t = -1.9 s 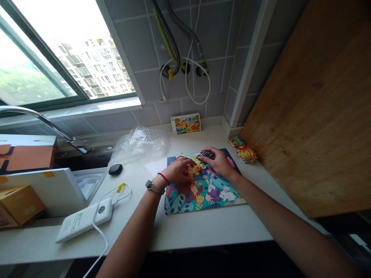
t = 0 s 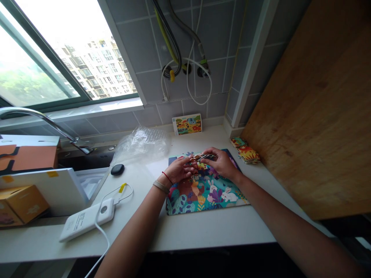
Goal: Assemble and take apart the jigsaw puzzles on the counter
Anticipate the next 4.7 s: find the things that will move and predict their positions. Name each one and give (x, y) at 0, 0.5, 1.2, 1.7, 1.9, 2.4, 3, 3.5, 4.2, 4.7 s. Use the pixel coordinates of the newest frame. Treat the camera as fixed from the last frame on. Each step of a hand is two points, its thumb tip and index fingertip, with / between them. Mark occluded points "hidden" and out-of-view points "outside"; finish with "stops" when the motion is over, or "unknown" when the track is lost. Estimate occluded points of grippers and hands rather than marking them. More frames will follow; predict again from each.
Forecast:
stack of jigsaw pieces: (208, 158) (210, 152) (208, 152) (212, 151) (218, 148) (215, 151) (210, 155) (207, 156) (211, 153) (211, 155)
small bunch of yellow and dark jigsaw pieces: (190, 158) (183, 153) (194, 156) hidden hidden hidden hidden hidden hidden hidden
left hand: (193, 155)/(193, 160) (194, 155)/(187, 155) (195, 154)/(197, 160) (208, 174)/(200, 152) (212, 198)/(209, 158) (213, 196)/(211, 159) (206, 194)/(203, 164) (207, 193)/(206, 167) (204, 183)/(206, 166) (201, 166)/(198, 160)
right hand: (201, 160)/(203, 155) (206, 154)/(207, 150) (206, 152)/(207, 149) (209, 149)/(211, 147) (217, 143)/(220, 143) (214, 145)/(216, 145) (203, 156)/(209, 153) (199, 160)/(206, 153) (203, 152)/(210, 147) (207, 149)/(212, 146)

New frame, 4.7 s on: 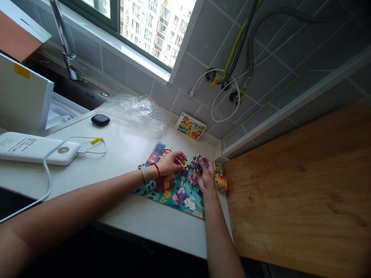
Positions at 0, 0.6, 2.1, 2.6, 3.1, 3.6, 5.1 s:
stack of jigsaw pieces: (198, 164) (195, 165) (193, 164) (195, 164) (192, 166) (188, 166) (192, 166)
left hand: (184, 169)/(185, 162) (180, 191)/(185, 177) (179, 167)/(190, 156) (189, 168)/(191, 158) (189, 169)/(189, 159) (181, 168)/(182, 163) (160, 155)/(157, 142)
right hand: (200, 158)/(203, 158) (197, 159)/(200, 160) (189, 162)/(193, 160) (199, 160)/(198, 155) (197, 159)/(195, 156) (182, 166)/(185, 160) (184, 164)/(187, 160)

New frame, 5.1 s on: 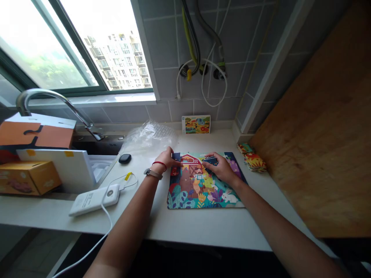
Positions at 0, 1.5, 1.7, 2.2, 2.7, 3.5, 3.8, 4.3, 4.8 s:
bunch of teal leaf-pattern jigsaw pieces: (177, 198) (177, 198) (182, 197) (179, 193) (174, 187) (175, 185) (176, 183) (173, 179) (183, 194)
left hand: (181, 164)/(173, 154) (175, 207)/(182, 196) (174, 205)/(183, 195) (174, 197)/(182, 188) (172, 192)/(178, 181) (173, 191)/(179, 177) (176, 190)/(179, 182) (171, 181)/(176, 176) (184, 206)/(187, 191)

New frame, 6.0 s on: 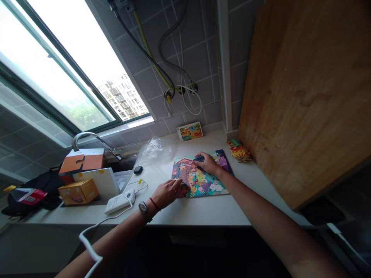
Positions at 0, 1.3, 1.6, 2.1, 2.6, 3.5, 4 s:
bunch of teal leaf-pattern jigsaw pieces: (185, 188) (185, 182) (185, 177) (183, 173) (184, 171) stops
left hand: (179, 187)/(182, 182) (182, 186)/(187, 176) (179, 181)/(188, 172) (180, 174)/(183, 169) (184, 175)/(185, 167) (185, 172)/(185, 169) (187, 175)/(185, 170)

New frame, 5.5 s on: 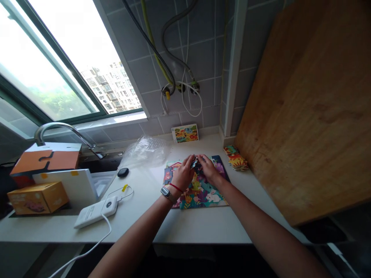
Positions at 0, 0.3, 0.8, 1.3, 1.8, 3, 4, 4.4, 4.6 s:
stack of jigsaw pieces: (198, 164) (200, 165) (194, 163) (192, 163) (189, 166) (190, 166) (194, 162) stops
left hand: (190, 168)/(195, 155) (190, 171)/(200, 156) (189, 176)/(189, 151) (190, 173)/(189, 154) (192, 173)/(186, 151) (193, 168)/(189, 156) (175, 166)/(173, 159) (170, 184)/(170, 166) (168, 181)/(169, 168)
right hand: (198, 155)/(195, 156) (201, 154)/(196, 154) (193, 158)/(195, 158) (188, 166)/(191, 157) (188, 173)/(189, 158) (190, 173)/(188, 161) (188, 166)/(193, 157) stops

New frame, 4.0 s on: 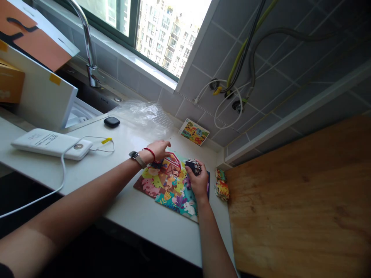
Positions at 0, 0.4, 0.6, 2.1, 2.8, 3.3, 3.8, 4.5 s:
dark blue corner jigsaw pieces: (158, 161) (161, 157) (159, 157) (179, 156) (181, 156) (184, 161) (186, 165) hidden
left hand: (172, 156)/(171, 147) (156, 169)/(164, 152) (155, 165)/(161, 152) (184, 159)/(180, 156) (184, 155)/(181, 156) (187, 164)/(188, 163) (186, 163)/(188, 165) (146, 121)/(144, 111)
right hand: (187, 167)/(194, 161) (188, 166)/(194, 162) (188, 166)/(194, 162) (193, 165)/(193, 162) (202, 164)/(200, 163) (194, 164)/(193, 163) stops

